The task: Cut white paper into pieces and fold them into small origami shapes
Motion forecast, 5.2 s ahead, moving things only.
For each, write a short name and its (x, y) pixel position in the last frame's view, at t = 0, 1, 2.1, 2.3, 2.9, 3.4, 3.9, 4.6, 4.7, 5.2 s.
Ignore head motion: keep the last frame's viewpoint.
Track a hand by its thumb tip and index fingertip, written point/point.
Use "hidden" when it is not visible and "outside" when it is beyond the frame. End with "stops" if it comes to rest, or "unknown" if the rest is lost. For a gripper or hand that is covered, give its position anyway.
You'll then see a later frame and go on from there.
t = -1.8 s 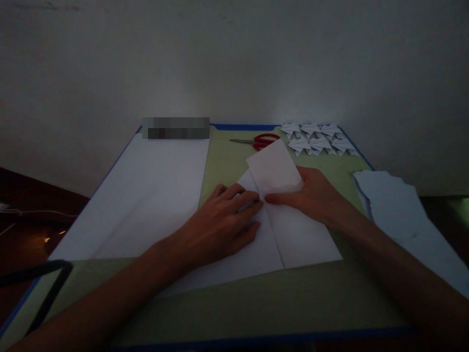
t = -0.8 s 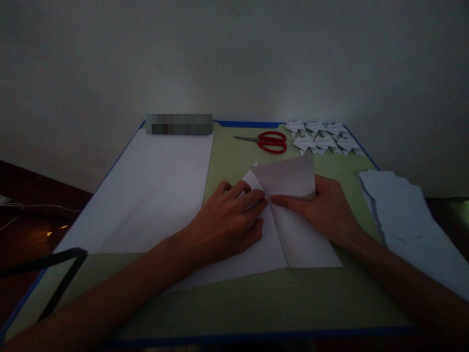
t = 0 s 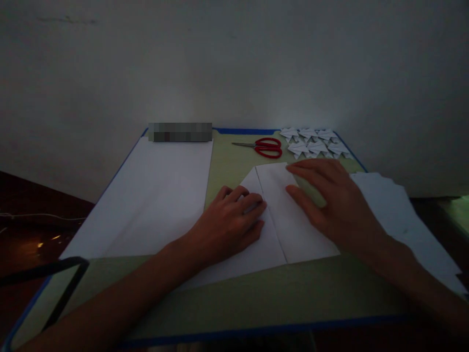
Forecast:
white folded paper triangle: (239, 239) (241, 231) (241, 232) (239, 232) (237, 230) (238, 229) stops
left hand: (262, 220)/(266, 208) (262, 245)/(272, 215) (263, 247)/(274, 220) (262, 250)/(274, 220) (261, 247)/(276, 223) (260, 247)/(276, 224) (260, 247)/(276, 232) (253, 250)/(273, 237) (253, 250)/(275, 239) (256, 250)/(277, 239)
right hand: (287, 191)/(284, 168) (271, 236)/(268, 192) (281, 238)/(273, 192) (281, 249)/(274, 206) (278, 244)/(273, 204) (277, 244)/(274, 204) (280, 246)/(275, 203) (282, 253)/(274, 212) (282, 256)/(274, 212) (277, 265)/(276, 213)

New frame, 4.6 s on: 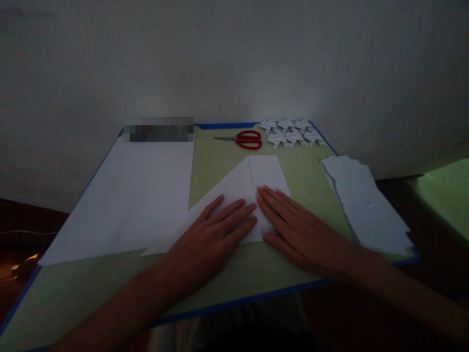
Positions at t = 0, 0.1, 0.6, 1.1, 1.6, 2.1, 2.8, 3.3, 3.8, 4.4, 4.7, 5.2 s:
left hand: (237, 236)/(255, 222) (237, 236)/(257, 224) (240, 236)/(259, 224) (240, 237)/(259, 225) (237, 240)/(261, 226) (237, 242)/(260, 225) (238, 243)/(262, 230) (241, 245)/(263, 231) (240, 246)/(264, 234) stops
right hand: (265, 236)/(255, 200) (264, 239)/(255, 200) (259, 246)/(257, 201) (263, 251)/(258, 200) (267, 268)/(261, 214) (274, 283)/(261, 220) (278, 277)/(265, 219) (291, 281)/(267, 233) (291, 299)/(267, 233) (296, 288)/(271, 233) (293, 283)/(267, 238) (297, 267)/(267, 239)

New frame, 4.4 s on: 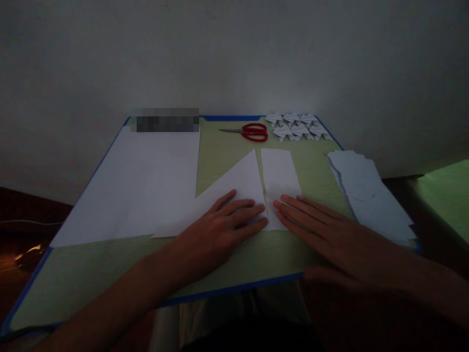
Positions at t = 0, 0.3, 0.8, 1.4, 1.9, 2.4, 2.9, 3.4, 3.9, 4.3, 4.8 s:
white folded paper triangle: (226, 204) (226, 205) (227, 204) (227, 205) (228, 205) (225, 206) (226, 208) (228, 207) (226, 213) (225, 213) (224, 219)
white rectangular paper strip: (283, 186) (282, 187) (280, 186) (299, 191) (285, 187) (281, 186) (294, 205) (385, 151) (363, 192) (360, 198) (365, 192)
red-handled scissors: (245, 132) (245, 132) (245, 132) (245, 132) (245, 132) (245, 132) (245, 132) (245, 132) (245, 132) (245, 132) (274, 181)
left hand: (246, 233)/(269, 225) (246, 234)/(270, 224) (245, 233)/(269, 225) (245, 234)/(270, 225) (245, 231)/(265, 223) (247, 233)/(270, 225) (248, 234)/(271, 227) (247, 233)/(269, 226) (245, 233)/(268, 228) (244, 235)/(270, 229) (243, 255)/(259, 240)
right hand: (300, 276)/(278, 222) (297, 271)/(273, 227) (301, 256)/(272, 229) (287, 291)/(274, 232) (300, 229)/(286, 209) (292, 233)/(275, 215) (318, 273)/(289, 253) outside (412, 231)/(417, 214) (405, 217)/(400, 193) unknown

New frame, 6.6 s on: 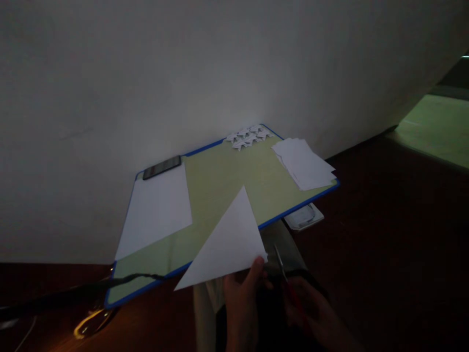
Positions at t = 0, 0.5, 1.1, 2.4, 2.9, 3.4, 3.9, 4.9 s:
red-handled scissors: (288, 286) (282, 285) (279, 283) (291, 274) (284, 272) (282, 290) (276, 282) (275, 279)
left hand: (263, 257)/(259, 263) (266, 253)/(264, 258) (267, 254)/(267, 264) (261, 257)/(261, 264) (256, 259)/(256, 265) (258, 259)/(259, 267) (264, 262)/(263, 271) (267, 265)/(266, 274)
right hand: (286, 306)/(280, 293) (285, 295)/(276, 297) (279, 293)/(271, 292) (287, 277)/(282, 273) (278, 280)/(278, 276) (285, 304)/(277, 306) (279, 290)/(270, 292) (274, 285)/(269, 293)

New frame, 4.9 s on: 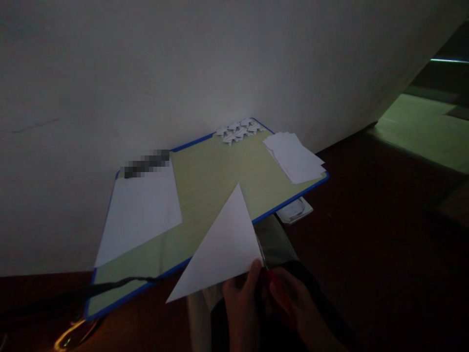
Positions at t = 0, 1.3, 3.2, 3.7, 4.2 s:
red-handled scissors: (270, 275) (271, 276) (278, 273) (278, 267) (277, 263)
right hand: (268, 281)/(264, 289) (270, 281)/(266, 292) (281, 275)/(269, 290) (277, 268)/(271, 282) (278, 266)/(270, 275)

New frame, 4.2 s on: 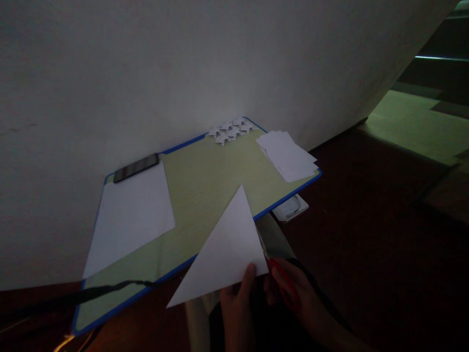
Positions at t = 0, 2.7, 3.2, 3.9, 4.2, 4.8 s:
red-handled scissors: (272, 264) (272, 265) (272, 267) (271, 270) (282, 255) (270, 232)
right hand: (272, 267)/(265, 276) (270, 271)/(266, 281) (270, 272)/(268, 285) (270, 277)/(264, 279) (266, 262)/(273, 258) (253, 236)/(264, 233)

